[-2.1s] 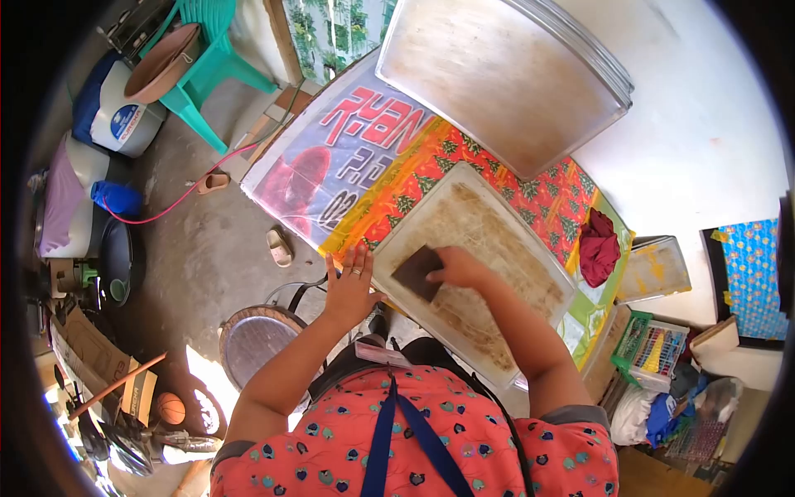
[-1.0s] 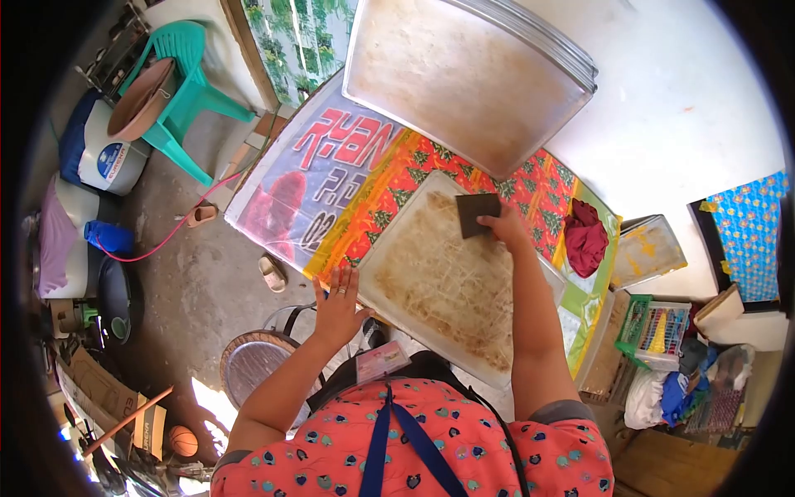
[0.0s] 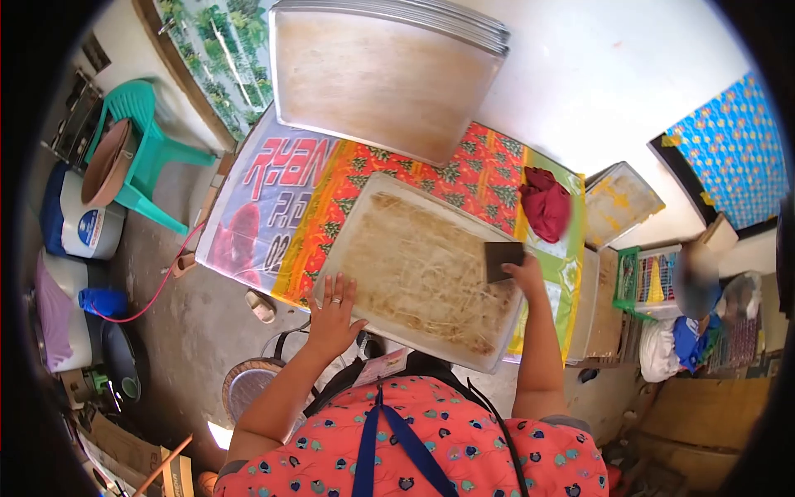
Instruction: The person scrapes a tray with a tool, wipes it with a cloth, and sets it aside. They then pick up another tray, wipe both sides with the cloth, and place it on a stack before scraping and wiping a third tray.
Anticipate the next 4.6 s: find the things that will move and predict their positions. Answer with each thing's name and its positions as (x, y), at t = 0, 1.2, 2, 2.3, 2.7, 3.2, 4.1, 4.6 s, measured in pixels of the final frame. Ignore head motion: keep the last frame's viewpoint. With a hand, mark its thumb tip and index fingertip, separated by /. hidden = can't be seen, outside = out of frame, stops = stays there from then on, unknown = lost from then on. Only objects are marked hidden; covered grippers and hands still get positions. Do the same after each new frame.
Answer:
dark square scraper: (503, 261) (447, 278) (411, 264) (467, 285) (550, 283) (545, 301) stops
maroon cloth: (545, 203) (545, 203) (545, 203) (545, 203) (545, 203) (542, 204) (373, 429) (325, 462)
left hand: (364, 324)/(350, 282) (408, 339)/(391, 299) (409, 336)/(392, 296) (407, 312)/(401, 291) (419, 289)/(419, 281) (467, 333)/(468, 287) (369, 461)/(350, 444) outside
right hand: (499, 262)/(502, 253) (456, 297)/(450, 279) (422, 263)/(421, 246) (487, 294)/(476, 279) (557, 303)/(561, 280) (558, 206)/(575, 191) (406, 451)/(399, 430) outside/(360, 475)

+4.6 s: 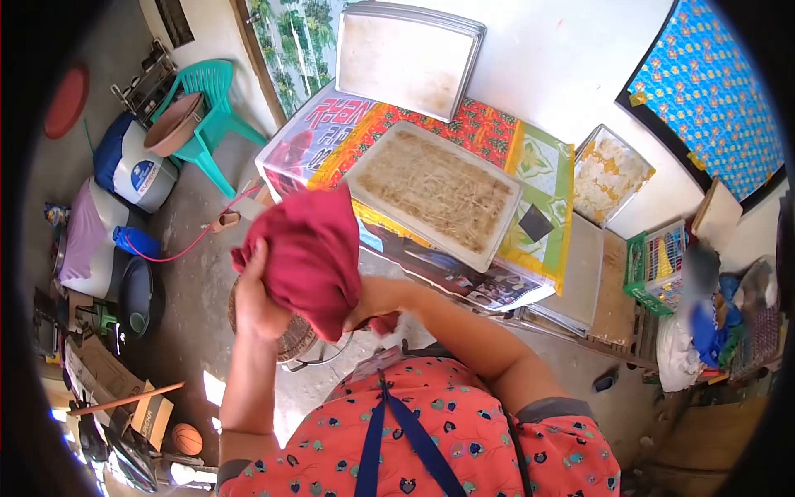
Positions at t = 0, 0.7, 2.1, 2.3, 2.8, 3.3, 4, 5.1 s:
maroon cloth: (304, 258) (384, 232) (442, 148) (404, 133) (360, 177) (381, 202) (565, 329) (388, 200)
left hand: (259, 238)/(284, 227) (405, 235)/(397, 215) unknown
right hand: (347, 327)/(330, 285) (383, 250)/(393, 191) (423, 146)/(447, 130) (387, 133)/(403, 114) (360, 184)/(354, 162) (371, 207)/(364, 189) (561, 318)/(555, 316) (389, 202)/(380, 181)

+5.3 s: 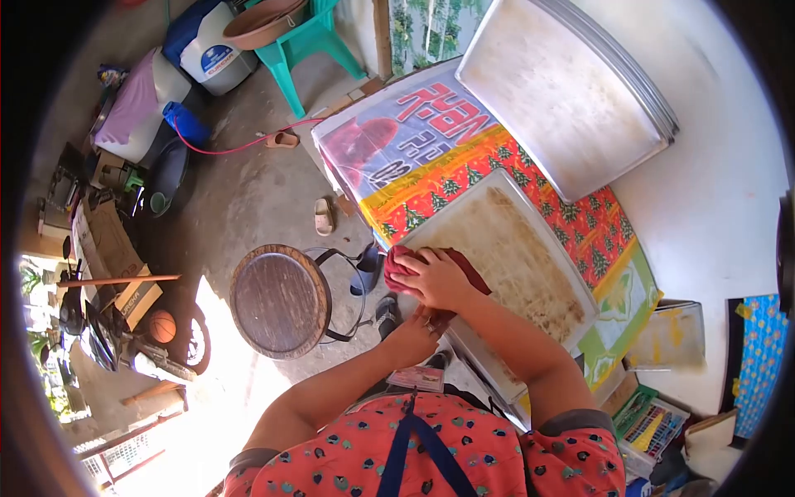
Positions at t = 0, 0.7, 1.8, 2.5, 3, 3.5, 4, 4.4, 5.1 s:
maroon cloth: (429, 273) (540, 238) (563, 408) (466, 372) (498, 480) outside outside (552, 405) (539, 257)
left hand: (435, 345)/(445, 321) (444, 349)/(447, 319) (450, 340)/(446, 312) (447, 338)/(446, 312) (382, 394)/(382, 361) (436, 389)/(458, 379) (515, 425)/(528, 431) (475, 357)/(495, 316) (453, 346)/(477, 315)
right hand: (409, 291)/(398, 273) (525, 229)/(542, 212) (568, 384)/(564, 369) (454, 383)/(461, 362) (519, 483)/(512, 479) outside outside/(685, 492) (557, 411)/(598, 394) (520, 245)/(555, 233)

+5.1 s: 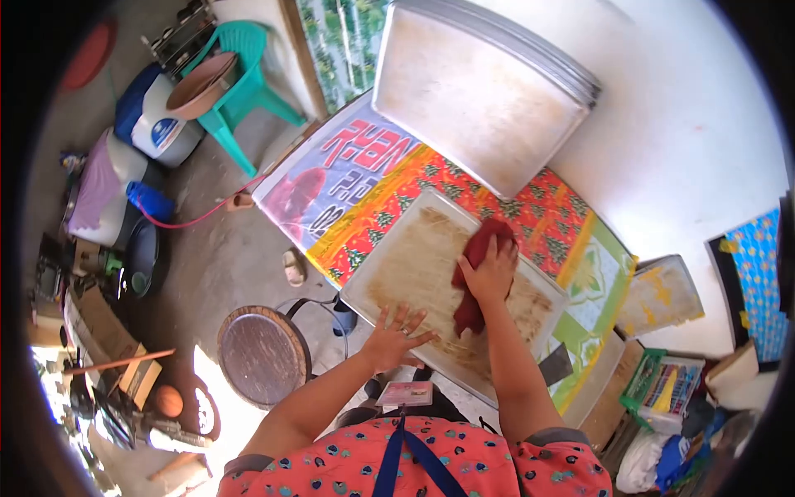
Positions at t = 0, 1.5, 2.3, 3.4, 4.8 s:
stained metal baking tray: (450, 288) (450, 288) (471, 336) (523, 370) (160, 377)
maroon cloth: (486, 263) (514, 388) (363, 431) (368, 489) (176, 155)
left hand: (420, 368)/(437, 334) (331, 307)/(338, 287) (338, 410)/(343, 407) outside (159, 488)/(136, 456)
right hand: (462, 257)/(496, 235) (533, 375)/(531, 365) (358, 446)/(383, 414) (343, 483)/outside (164, 240)/outside

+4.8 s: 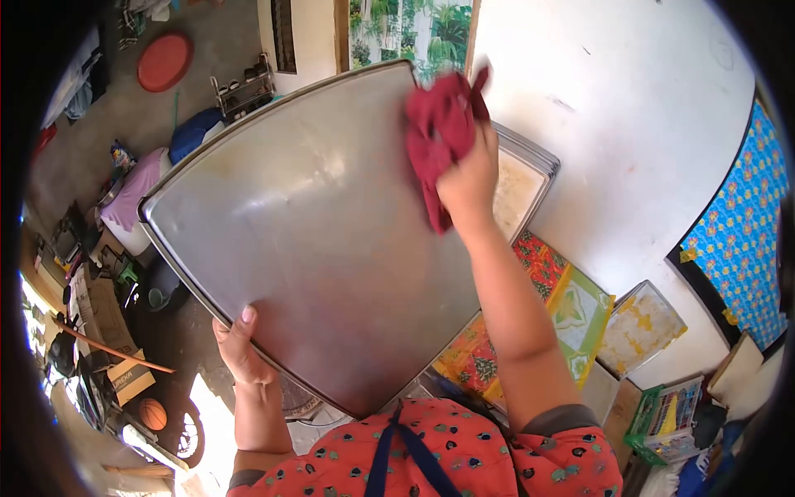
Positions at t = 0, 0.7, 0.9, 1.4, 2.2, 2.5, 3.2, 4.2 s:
stained metal baking tray: (317, 230) (234, 202) (249, 199) (242, 207) (340, 141) (415, 302) (453, 287) (434, 230)
maroon cloth: (441, 134) (447, 225) (288, 334) (395, 326) (551, 240) (566, 208) (571, 88) (436, 317)
left hand: (245, 307)/(239, 280) (165, 330)/(171, 310) (188, 308)/(197, 282) (171, 290)/(180, 263) (205, 226)/(245, 197) (308, 273)/(338, 274) (362, 310)/(386, 300) (355, 281)/(382, 265)
right hand: (431, 143)/(454, 116) (449, 208)/(464, 198) (299, 365)/(293, 321) (396, 321)/(402, 303) (588, 207)/(584, 186) (573, 198)/(567, 183) (622, 39)/(623, 30) (418, 343)/(422, 329)

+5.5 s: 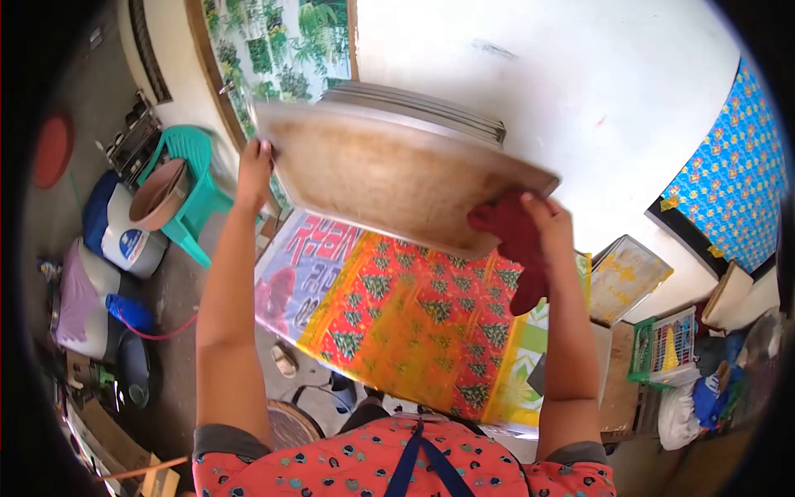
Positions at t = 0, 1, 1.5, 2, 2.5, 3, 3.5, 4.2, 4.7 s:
maroon cloth: (514, 239) (452, 250) (468, 269) (480, 340) (565, 282) (551, 289) stops
left hand: (268, 141)/(275, 143) (321, 156)/(320, 157) (334, 185)/(312, 175) (506, 330)/(517, 333) (585, 273)/(584, 279) (519, 354)/(508, 340) (493, 403)/(488, 390) (470, 416)/(462, 401) (474, 415)/(467, 400)
right hand: (526, 195)/(521, 196) (447, 208)/(469, 213) (484, 227)/(474, 236) (491, 359)/(511, 331) (595, 411)/(595, 408) (557, 424)/(551, 426) (565, 422)/(554, 425) (570, 412)/(558, 415) (573, 409)/(561, 413)

